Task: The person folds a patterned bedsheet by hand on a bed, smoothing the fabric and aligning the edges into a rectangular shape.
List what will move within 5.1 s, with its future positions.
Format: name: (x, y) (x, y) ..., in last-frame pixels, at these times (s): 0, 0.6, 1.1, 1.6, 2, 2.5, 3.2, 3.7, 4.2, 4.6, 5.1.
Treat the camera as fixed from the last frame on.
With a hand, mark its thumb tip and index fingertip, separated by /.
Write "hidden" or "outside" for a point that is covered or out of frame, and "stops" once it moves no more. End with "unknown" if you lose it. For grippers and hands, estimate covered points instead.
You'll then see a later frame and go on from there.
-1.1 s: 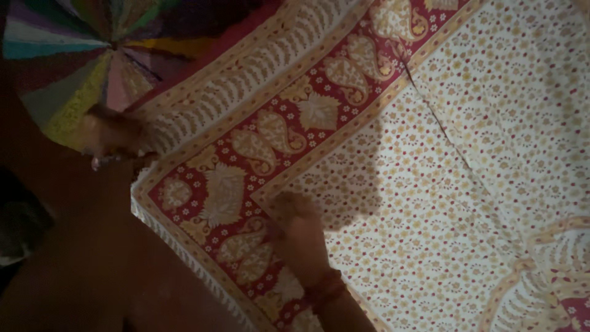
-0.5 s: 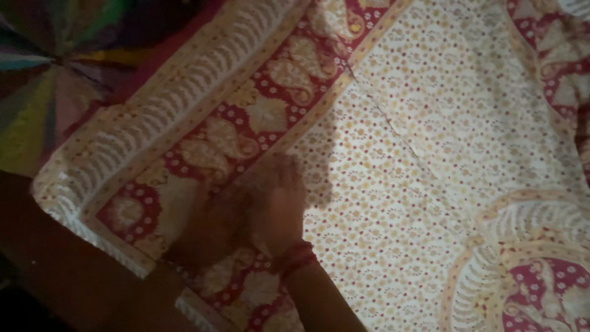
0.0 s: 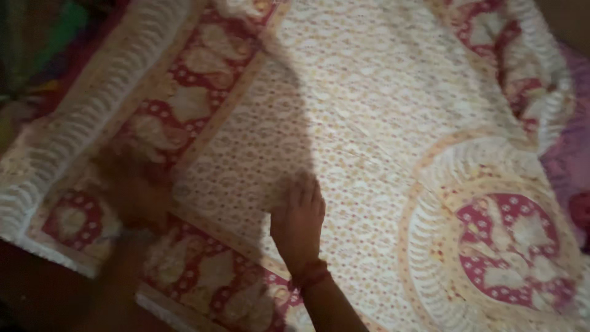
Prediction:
cream and red patterned bedsheet: (509, 255) (476, 199) (432, 138) (443, 112) (432, 117) (469, 107) (389, 35) outside (422, 28) (417, 25) (456, 19)
left hand: (196, 184)/(171, 161) (250, 151)/(232, 121) (380, 216)/(377, 183) (410, 180)/(425, 144) (396, 173)/(410, 148) (453, 144)/(462, 126) (439, 72)/(444, 58) (510, 3)/outside (460, 78)/(482, 47) (482, 6)/outside (512, 55)/(537, 33)
right hand: (277, 206)/(291, 177) (400, 216)/(417, 191) (355, 255)/(363, 237) (444, 195)/(478, 168) (432, 194)/(459, 166) (488, 178)/(506, 165) (535, 139)/(544, 124) outside (589, 172)/outside outside outside

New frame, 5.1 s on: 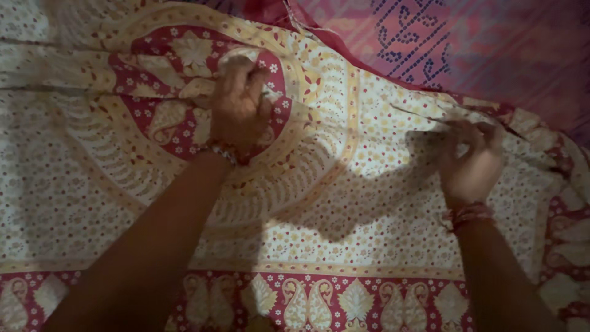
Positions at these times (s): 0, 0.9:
cream and red patterned bedsheet: (198, 92) (157, 76)
left hand: (264, 93)/(266, 72) (316, 94)/(327, 80)

